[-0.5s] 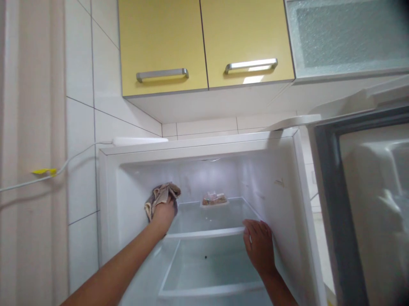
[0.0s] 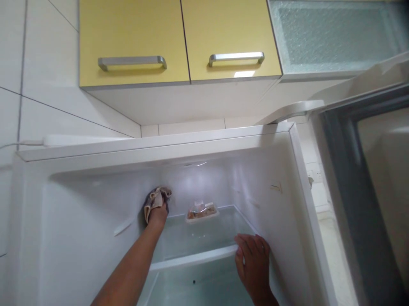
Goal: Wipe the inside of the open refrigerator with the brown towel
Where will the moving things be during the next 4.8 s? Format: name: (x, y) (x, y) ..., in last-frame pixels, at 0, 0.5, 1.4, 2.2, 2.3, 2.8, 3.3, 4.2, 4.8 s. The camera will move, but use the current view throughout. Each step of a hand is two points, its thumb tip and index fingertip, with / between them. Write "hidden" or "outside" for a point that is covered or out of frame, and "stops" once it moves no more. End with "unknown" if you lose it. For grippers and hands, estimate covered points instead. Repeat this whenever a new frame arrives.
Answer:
brown towel: hidden hidden (150, 198) (180, 184) (194, 182) (207, 178) (172, 186) (179, 181) (208, 180)

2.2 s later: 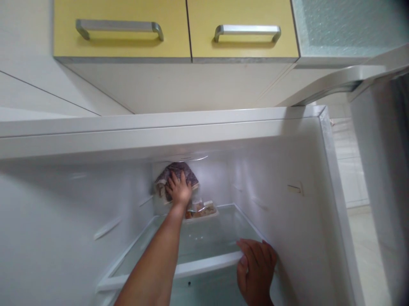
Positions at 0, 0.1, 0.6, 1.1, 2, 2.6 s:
brown towel: (176, 180) (192, 178) (206, 175) (168, 182) (176, 176) (208, 177)
left hand: (191, 183)/(184, 172) (201, 185)/(201, 173) (209, 179)/(215, 170) (175, 189)/(175, 179) (182, 179)/(181, 172) (211, 180)/(215, 172)

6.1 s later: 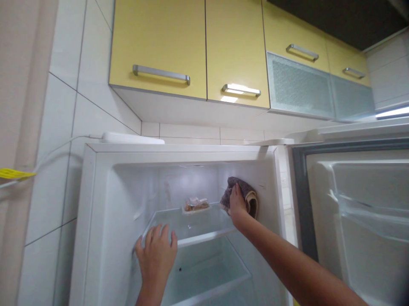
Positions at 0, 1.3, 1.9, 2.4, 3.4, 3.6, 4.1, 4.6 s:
brown towel: (241, 196) (233, 195) (251, 206) (236, 201) (241, 203) (241, 204) (251, 195) (229, 176)
left hand: (169, 233)/(167, 228) (164, 245)/(164, 239) stops
right hand: (224, 204)/(222, 197) (227, 203)/(222, 194) (240, 221)/(236, 210) (224, 214)/(224, 208) unknown

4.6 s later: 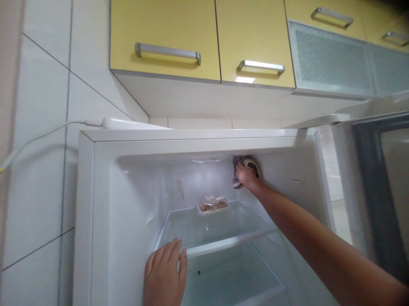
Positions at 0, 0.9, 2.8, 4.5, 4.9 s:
brown towel: (247, 171) (258, 174) (197, 177) (255, 172) (268, 164)
right hand: (233, 179)/(233, 173) (250, 178)/(246, 176) (192, 184)/(195, 170) (267, 158)/(246, 155) (292, 148)/(270, 139)

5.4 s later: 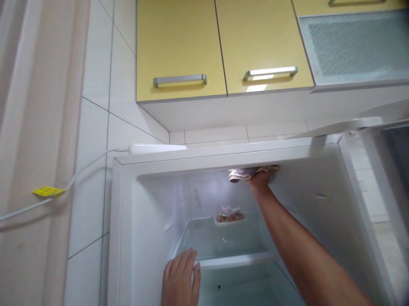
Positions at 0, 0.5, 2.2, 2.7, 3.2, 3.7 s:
brown towel: (254, 173) hidden (225, 180) (254, 176) (226, 181) (193, 187)
left hand: (196, 266)/(197, 252) (196, 267)/(198, 254) (196, 267)/(197, 254) (197, 267)/(198, 254) (196, 267)/(198, 254) (185, 192)/(188, 185)

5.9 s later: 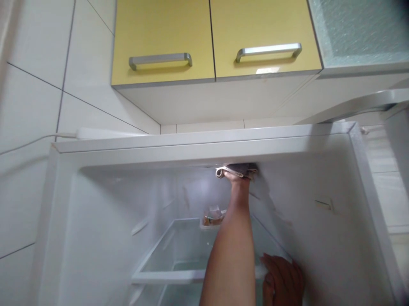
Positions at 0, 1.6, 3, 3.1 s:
brown towel: (237, 172) (172, 178) (218, 174) (222, 173)
left hand: (221, 164)/(233, 153) (147, 165)/(173, 145) (200, 164)/(214, 154) (205, 164)/(219, 154)

